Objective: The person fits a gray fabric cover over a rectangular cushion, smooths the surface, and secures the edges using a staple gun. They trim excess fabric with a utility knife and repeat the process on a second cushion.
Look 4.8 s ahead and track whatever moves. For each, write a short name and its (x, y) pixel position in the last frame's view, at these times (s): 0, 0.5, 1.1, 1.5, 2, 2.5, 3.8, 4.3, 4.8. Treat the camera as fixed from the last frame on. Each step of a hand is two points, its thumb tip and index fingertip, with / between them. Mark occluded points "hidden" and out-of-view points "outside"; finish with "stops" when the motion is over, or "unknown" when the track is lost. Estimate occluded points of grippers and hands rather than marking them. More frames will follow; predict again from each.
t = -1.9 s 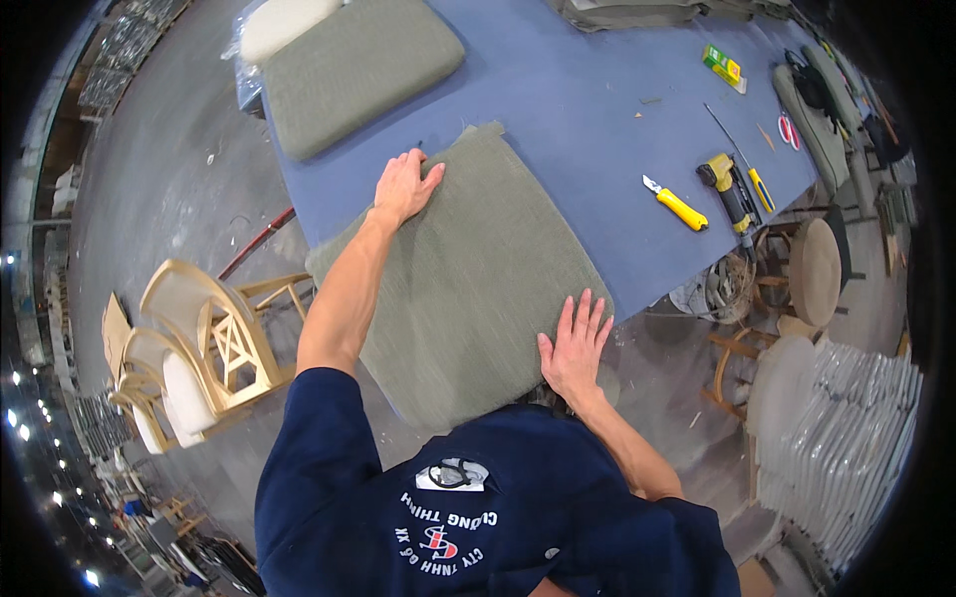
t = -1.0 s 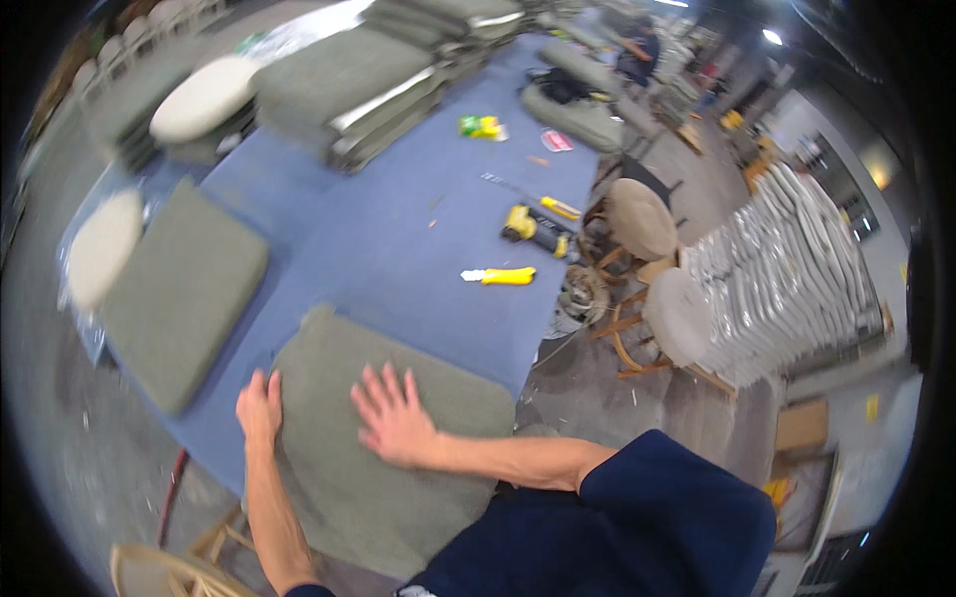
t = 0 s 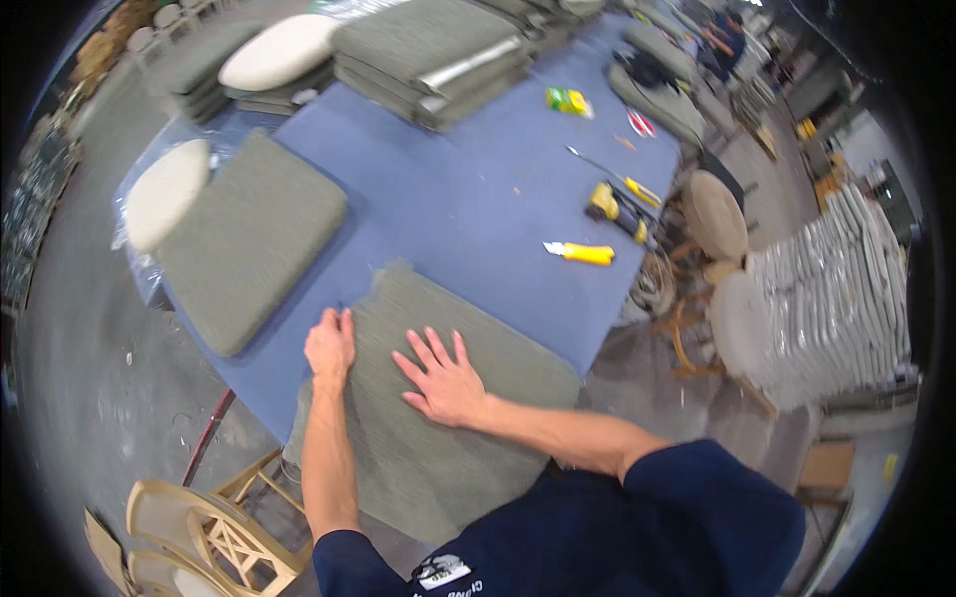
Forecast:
yellow and black staple gun: (618, 212) (618, 212) (641, 239) (517, 355) (488, 370) (446, 424) (388, 489) (523, 427) (608, 225)
left hand: (345, 313)/(335, 325) (344, 316)/(332, 332) (349, 312)/(341, 326) (352, 307)/(349, 321) (353, 305)/(352, 320) (355, 303)/(355, 315) (322, 357)/(320, 370) (252, 418)/(253, 408) unknown
right hand: (404, 404)/(392, 361) (616, 231)/(621, 207) (635, 247)/(635, 240) (520, 368)/(504, 352) (495, 377)/(482, 367) (460, 435)/(452, 424) (419, 502)/(400, 458) (543, 435)/(524, 382) (615, 238)/(613, 202)

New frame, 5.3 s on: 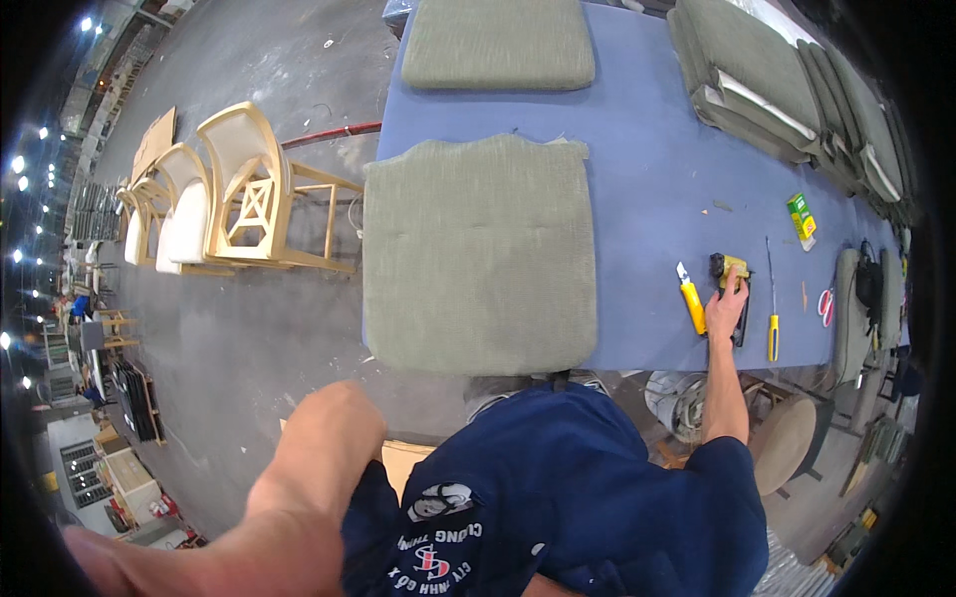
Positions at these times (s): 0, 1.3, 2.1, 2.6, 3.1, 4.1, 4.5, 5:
gray fabric-covered cushion: (480, 257) (480, 257) (479, 262) (461, 277) (530, 223) (487, 209) (540, 209) (583, 222)
right hand: (716, 293)/(734, 265) (720, 290)/(740, 266) (582, 269)/(599, 230) (614, 331)/(630, 281) (646, 213)/(655, 139) (496, 286)/(613, 132) (638, 239)/(685, 84) (703, 225)/(735, 119)

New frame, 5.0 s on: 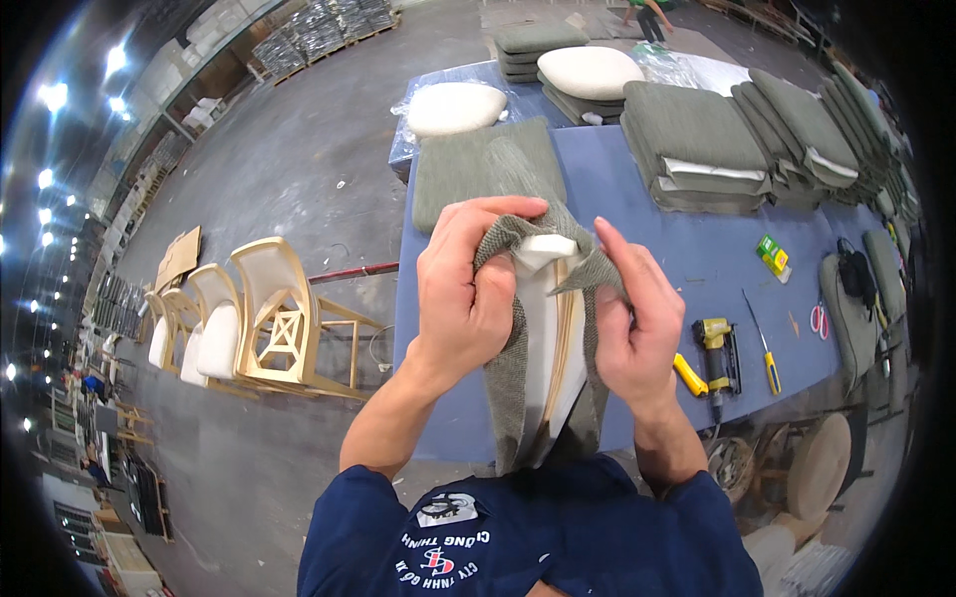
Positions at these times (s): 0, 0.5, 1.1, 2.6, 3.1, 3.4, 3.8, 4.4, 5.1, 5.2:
gray fabric-covered cushion: (541, 306) (477, 267) (459, 255) (427, 220) (435, 234) (441, 228) (456, 242) (462, 220) (492, 225) (496, 228)
left hand: (499, 261)/(526, 207) (521, 320)/(510, 237) (503, 239)/(488, 173) (471, 303)/(471, 242) (483, 308)/(449, 295) (497, 317)/(451, 309) (392, 221)/(451, 166) (493, 276)/(523, 237) (517, 283)/(546, 234) (522, 285)/(552, 235)
right hand: (608, 286)/(601, 220) (552, 333)/(565, 256) (539, 177)/(503, 163) (489, 310)/(454, 315) (432, 349)/(432, 323) (441, 362)/(448, 340) (436, 351)/(457, 323) (462, 352)/(485, 328) (706, 329)/(722, 311) (709, 352)/(730, 332)

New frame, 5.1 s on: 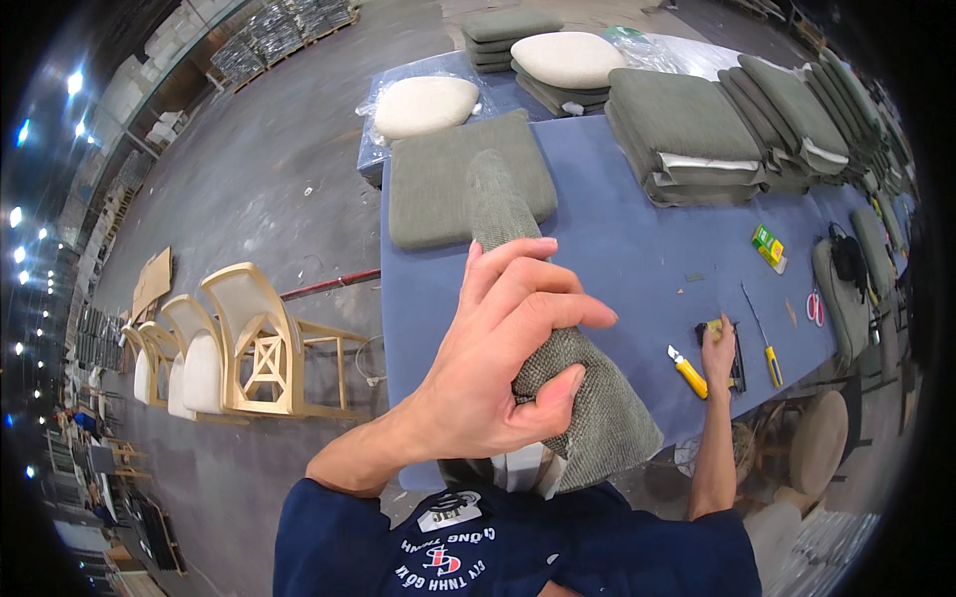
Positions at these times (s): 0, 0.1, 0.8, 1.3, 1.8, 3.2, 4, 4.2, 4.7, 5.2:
gray fabric-covered cushion: (538, 336) (539, 337) (578, 356) (546, 360) (543, 361) (534, 353) (553, 423) (540, 418) (619, 354) (491, 324)
yellow and black staple gun: (721, 346) (716, 344) (817, 333) (713, 500) (693, 498) (704, 501) (764, 404) (747, 359) stops
left hand: (551, 372)/(589, 315) (556, 372)/(595, 315) (598, 359)/(640, 310) (573, 364)/(630, 318) (575, 370)/(633, 322) (599, 374)/(651, 319) (554, 387)/(598, 312) (554, 395)/(579, 308) (570, 364)/(560, 281) (316, 281)/(358, 236)
right hand: (706, 332)/(721, 312) (706, 349)/(726, 327) (796, 349)/(796, 325) (711, 468)/(704, 377) (703, 472)/(686, 387) (698, 480)/(690, 388) (740, 418)/(758, 358) (737, 376)/(749, 338) (725, 362)/(738, 333) (641, 350)/(665, 318)

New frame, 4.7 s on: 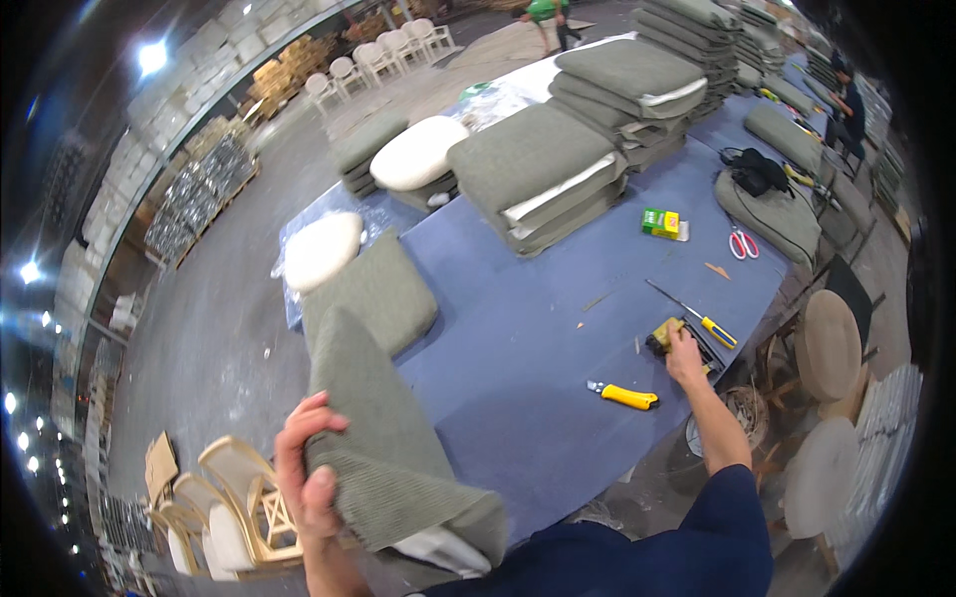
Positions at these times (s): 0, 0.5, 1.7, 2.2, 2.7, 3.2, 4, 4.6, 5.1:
gray fabric-covered cushion: (385, 455) (341, 449) (325, 468) (362, 402) (474, 439) (398, 465) (307, 529) (315, 511) (302, 485)
left hand: (323, 474)/(321, 422) (222, 452)/(232, 421) (267, 469)/(273, 445) (387, 509)/(405, 488) (354, 478)/(372, 450) (252, 421)/(292, 413) outside/(305, 550) (271, 466)/(258, 442) (323, 512)/(288, 471)
right hand: (669, 356)/(668, 322) (555, 398)/(561, 361) (223, 412)/(219, 401) (341, 235)/(332, 239) (644, 342)/(614, 336) (502, 498)/(486, 497) (370, 578)/(345, 545) (283, 458)/(289, 432) (336, 499)/(314, 477)

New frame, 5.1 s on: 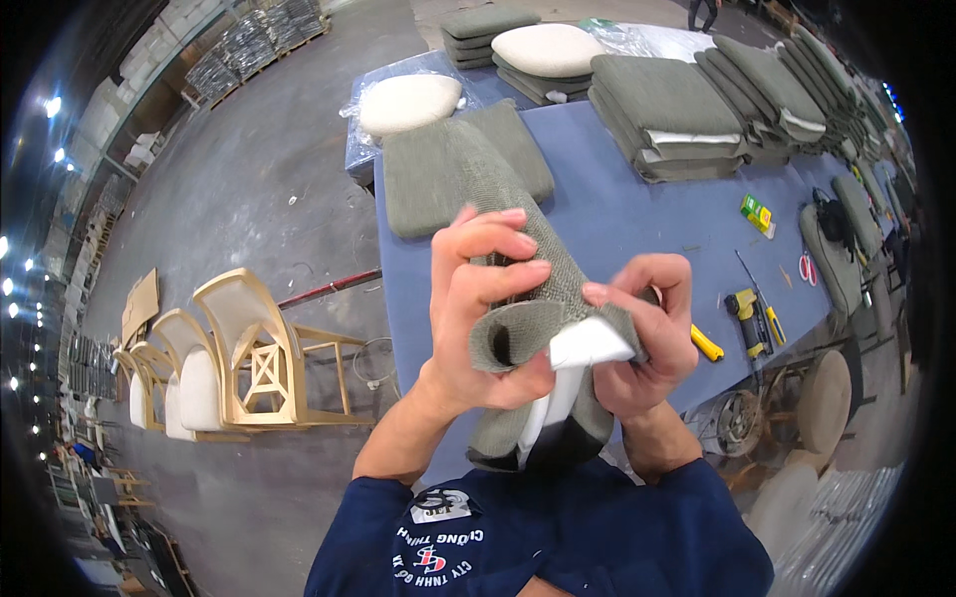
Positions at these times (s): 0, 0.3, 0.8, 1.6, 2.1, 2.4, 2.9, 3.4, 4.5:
gray fabric-covered cushion: (530, 298) (551, 264) (558, 242) (545, 215) (568, 179) (578, 174) (579, 187) (586, 233) (557, 228)
left hand: (559, 347)/(535, 266) (581, 340)/(574, 288) (596, 328)/(590, 313) (591, 299)/(573, 293) (627, 260)/(596, 255) (647, 254)/(608, 252) (641, 269)/(607, 263) (597, 188)/(608, 134) (601, 271)/(599, 224)
right hand: (565, 331)/(580, 284) (583, 335)/(599, 289) (594, 394)/(607, 351) (605, 330)/(594, 324) (630, 263)/(614, 270) (639, 256)/(621, 266) (635, 265)/(625, 278) (597, 291)/(603, 297) (738, 321)/(756, 298)

